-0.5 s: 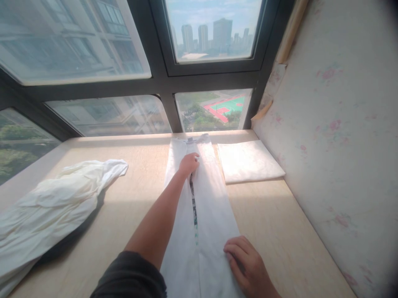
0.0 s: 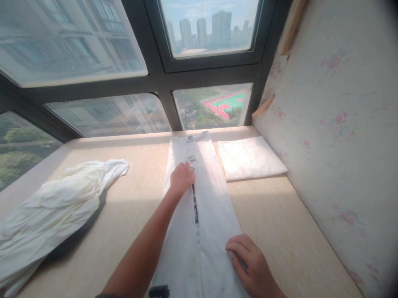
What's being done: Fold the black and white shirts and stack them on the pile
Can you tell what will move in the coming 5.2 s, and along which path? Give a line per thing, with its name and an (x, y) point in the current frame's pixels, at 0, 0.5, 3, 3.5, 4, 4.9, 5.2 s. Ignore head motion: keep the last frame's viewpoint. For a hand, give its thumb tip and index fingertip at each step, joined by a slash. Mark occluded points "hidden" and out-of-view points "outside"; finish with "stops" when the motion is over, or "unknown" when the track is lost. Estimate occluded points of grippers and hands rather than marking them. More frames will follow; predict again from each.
white T-shirt with black print: (198, 209) (197, 210) (193, 234) (193, 244) (193, 257) (198, 207) (197, 209)
right hand: (235, 252)/(226, 254) (234, 254)/(227, 256) outside unknown

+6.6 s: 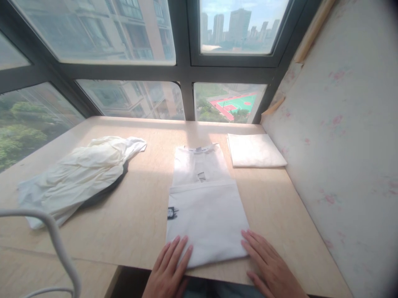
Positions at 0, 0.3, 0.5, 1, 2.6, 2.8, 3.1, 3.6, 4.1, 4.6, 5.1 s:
white T-shirt with black print: (205, 204) (205, 204) (205, 205) (205, 205) (207, 214) (207, 213) (201, 186) (201, 188) (203, 198) (208, 208) (207, 211)
right hand: (251, 265)/(243, 242) (259, 256)/(255, 244) (258, 254)/(255, 248) (256, 256)/(247, 252) (269, 245)/(260, 239) (268, 216)/(266, 204) (226, 151)/(227, 145) (206, 176)/(202, 166) (206, 190)/(206, 176) (218, 193)/(217, 181) (240, 204)/(241, 202)

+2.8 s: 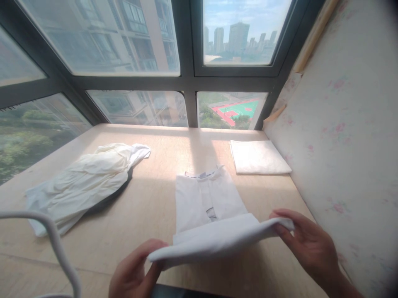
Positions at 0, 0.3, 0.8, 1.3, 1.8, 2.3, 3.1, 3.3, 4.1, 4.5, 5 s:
white T-shirt with black print: (213, 222) (206, 193) (205, 194) (207, 204) (212, 216) (212, 220) (219, 218) (230, 209) (257, 152) (256, 154) (260, 152)
left hand: (159, 243)/(160, 237) (173, 174)/(173, 171) (201, 188)/(199, 176) (204, 201)/(200, 186) (200, 208)/(200, 196) (184, 219)/(181, 215) (189, 219)/(182, 212) (198, 206)/(191, 198) (236, 161)/(232, 155) (237, 162)/(236, 156) (237, 174)/(233, 155)
right hand: (276, 226)/(273, 213) (231, 157)/(231, 151) (210, 183)/(206, 172) (211, 197)/(210, 182) (222, 200)/(222, 188) (245, 212)/(246, 210) (253, 210)/(248, 202) (266, 199)/(262, 191) (281, 165)/(279, 154) (274, 172)/(271, 161) (241, 167)/(235, 161)

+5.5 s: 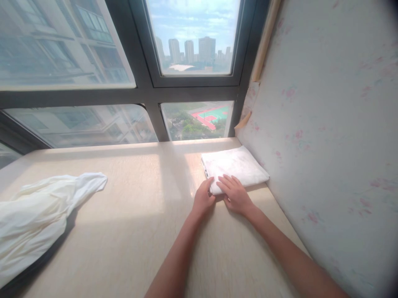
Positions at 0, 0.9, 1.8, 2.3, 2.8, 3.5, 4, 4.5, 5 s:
cream 'STAY ACTIVE' T-shirt: (31, 214) (31, 214) (31, 214) outside outside outside outside outside outside
left hand: (212, 196)/(214, 178) (207, 187)/(209, 183) (65, 250)/(51, 238) (23, 277)/(20, 270) unknown
right hand: (227, 195)/(217, 183) (240, 161)/(244, 157) (240, 206)/(237, 191) (237, 189)/(235, 177) (234, 190)/(235, 177) (232, 205)/(228, 195) (217, 234)/(212, 226) (193, 248)/(180, 242) (229, 219)/(211, 206)

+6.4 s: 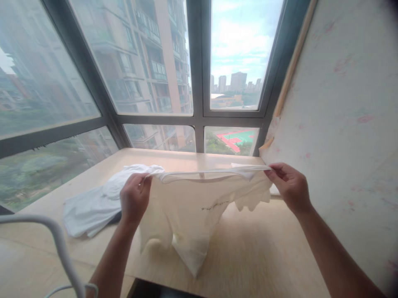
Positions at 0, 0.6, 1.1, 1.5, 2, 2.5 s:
cream 'STAY ACTIVE' T-shirt: (196, 209) (189, 164) (199, 207) (201, 206) stops
left hand: (151, 177)/(151, 178) outside (153, 147)/(149, 152) (176, 170)/(175, 165) (164, 226)/(159, 220) (170, 230)/(169, 229)

